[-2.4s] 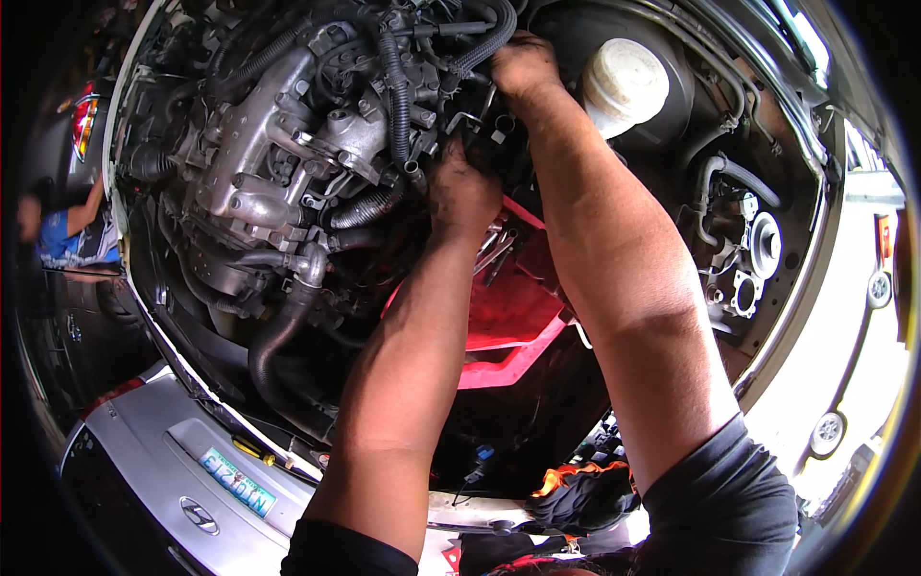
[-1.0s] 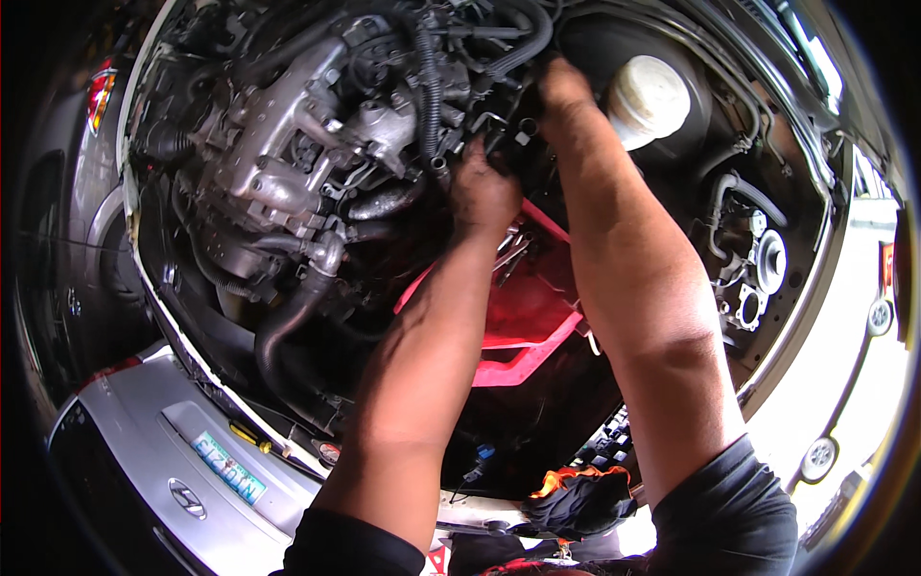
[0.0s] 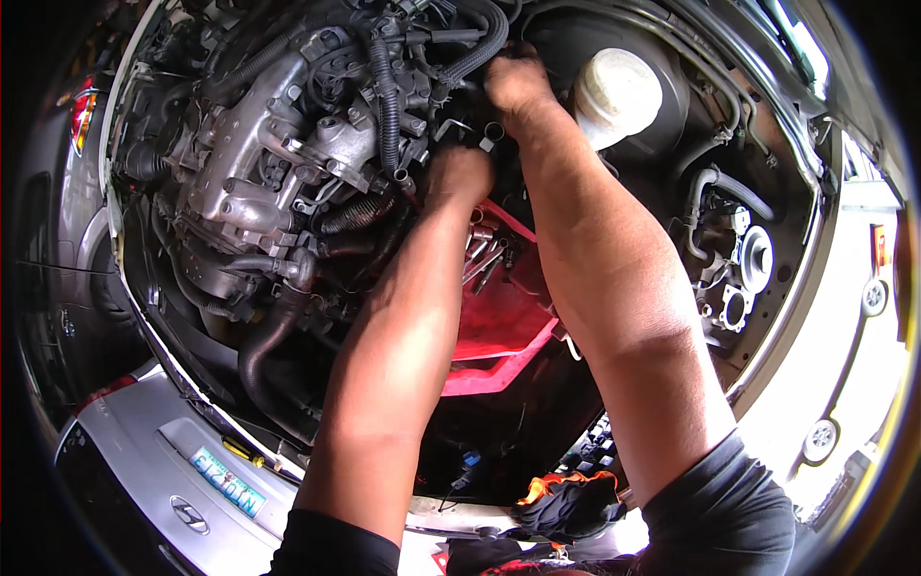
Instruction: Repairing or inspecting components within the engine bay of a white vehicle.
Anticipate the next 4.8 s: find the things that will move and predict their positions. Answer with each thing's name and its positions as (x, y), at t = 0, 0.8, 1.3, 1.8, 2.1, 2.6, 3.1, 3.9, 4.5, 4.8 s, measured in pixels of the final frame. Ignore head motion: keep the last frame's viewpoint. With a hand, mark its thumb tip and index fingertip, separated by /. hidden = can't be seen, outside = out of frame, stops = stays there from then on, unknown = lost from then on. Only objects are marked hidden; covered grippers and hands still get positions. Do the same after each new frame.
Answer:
left hand: (471, 170)/(469, 174) (472, 149)/(481, 152) (477, 146)/(488, 149) (489, 126)/(500, 131) (489, 124)/(501, 129) (487, 118)/(501, 122) (475, 135)/(492, 136) (475, 168)/(460, 160) (477, 171)/(436, 157) (469, 178)/(430, 160)
right hand: (490, 91)/(485, 73) (479, 87)/(472, 74) (476, 70)/(476, 65) (478, 82)/(476, 74) (479, 89)/(474, 80) (476, 82)/(468, 66) (480, 53)/(480, 39) (480, 63)/(484, 62) (484, 43)/(486, 53) (484, 44)/(473, 43)

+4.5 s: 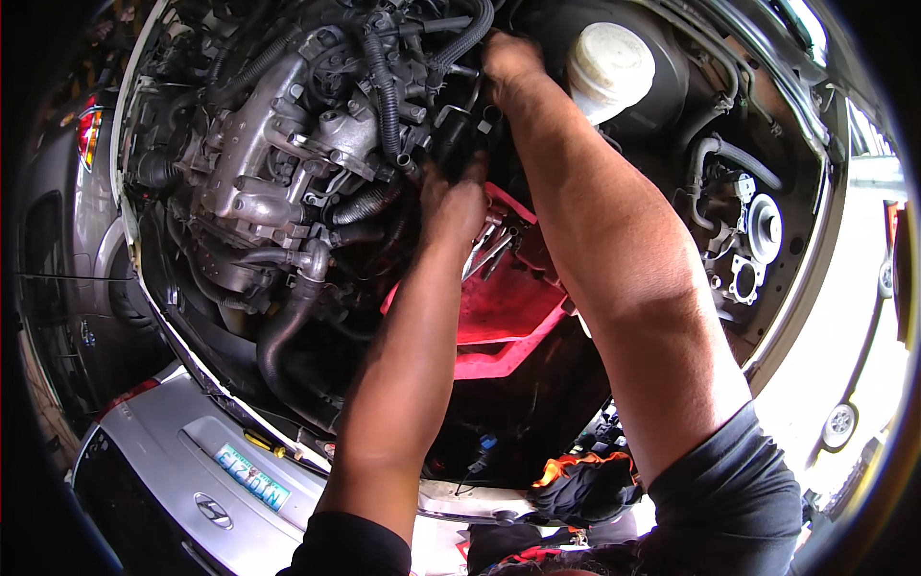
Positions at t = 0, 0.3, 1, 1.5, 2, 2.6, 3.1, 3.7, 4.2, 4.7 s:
left hand: (480, 154)/(440, 144) (473, 161)/(435, 147) (464, 136)/(476, 144) (467, 119)/(479, 124) (472, 129)/(473, 136) (264, 122)/(227, 126) (264, 128)/(228, 130) (263, 128)/(223, 128) (262, 131)/(226, 133) (270, 120)/(231, 122)
right hand: (480, 31)/(483, 40) (479, 32)/(469, 31) (474, 32)/(475, 27) (470, 35)/(475, 29) (472, 59)/(478, 59) (482, 37)/(482, 31) (467, 47)/(466, 45) (455, 52)/(462, 52) (454, 60)/(461, 59) (482, 78)/(490, 71)

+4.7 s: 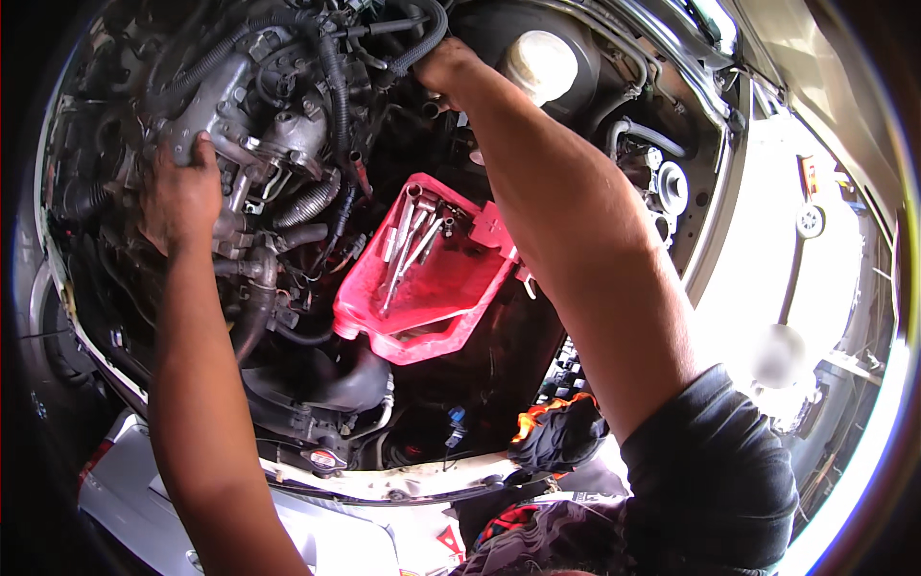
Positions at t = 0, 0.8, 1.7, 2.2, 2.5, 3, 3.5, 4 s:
ratchet wrench with black handle: hidden (520, 229) (426, 280) (402, 294) stops
metal socket extension bar: hidden (562, 130) (426, 70) hidden hidden hidden hidden hidden
left hand: (198, 136)/(156, 142) (531, 284)/(481, 198) (423, 267)/(413, 263) (178, 155)/(143, 162) (182, 152)/(149, 162) stops
right hand: (395, 81)/(401, 73) (551, 153)/(513, 178) (451, 107)/(443, 97) (373, 69)/(367, 60) (346, 46)/(336, 13) (350, 47)/(332, 27) (345, 44)/(328, 32) (352, 48)/(338, 43)

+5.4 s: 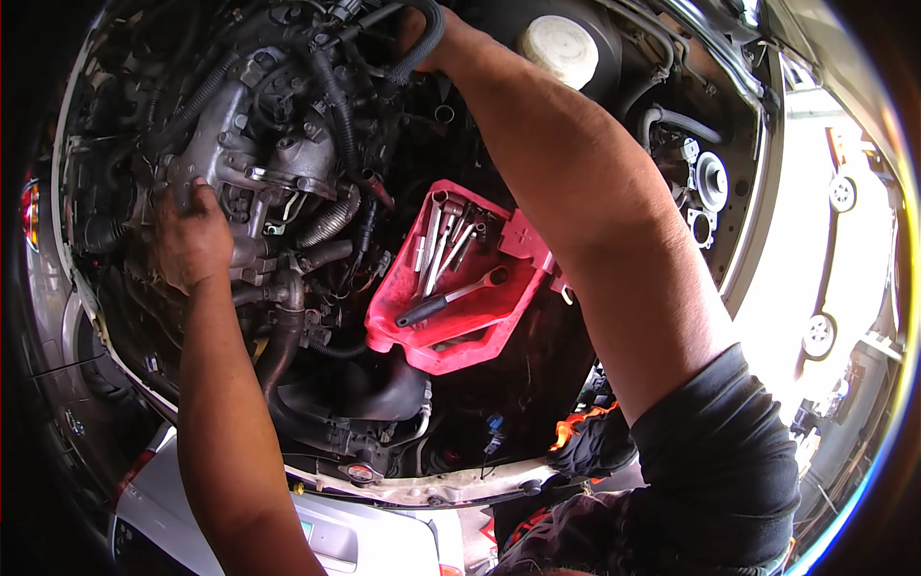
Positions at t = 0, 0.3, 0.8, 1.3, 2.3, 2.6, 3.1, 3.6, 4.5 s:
right hand: (385, 47)/(385, 46) (379, 49)/(376, 47) (380, 47)/(377, 42) (391, 49)/(384, 32) (388, 33)/(381, 20) (377, 43)/(369, 30) (354, 37)/(339, 28) (402, 43)/(390, 34) (432, 298)/(425, 279)

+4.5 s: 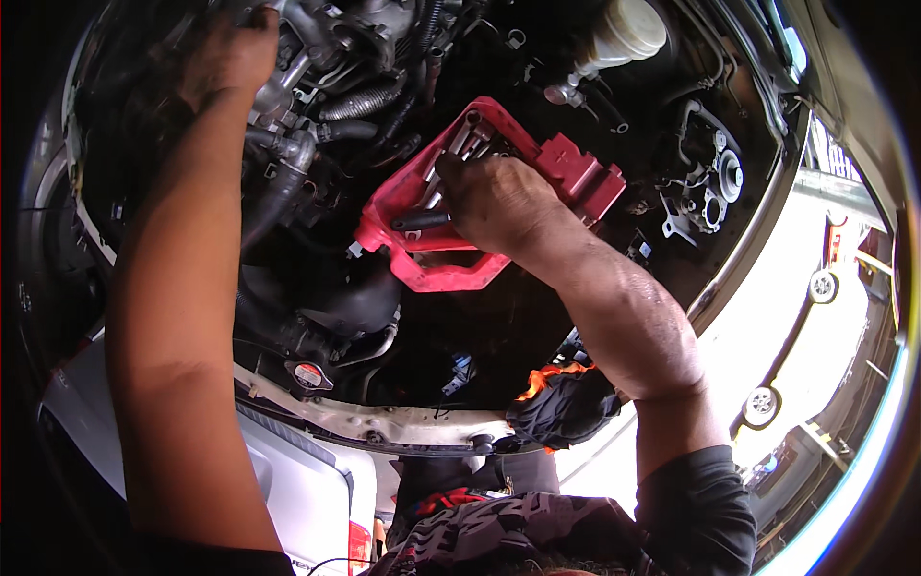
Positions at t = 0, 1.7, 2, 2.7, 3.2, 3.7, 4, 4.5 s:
left hand: (266, 4)/(224, 10) (267, 16)/(223, 21) (265, 17)/(225, 16) (270, 14)/(228, 14) (261, 24)/(223, 21) (276, 10)/(238, 11) (280, 9)/(237, 6) (284, 8)/(237, 2)
right hand: (456, 195)/(452, 177) outside outside outside outside (541, 28)/(537, 30) outside outside

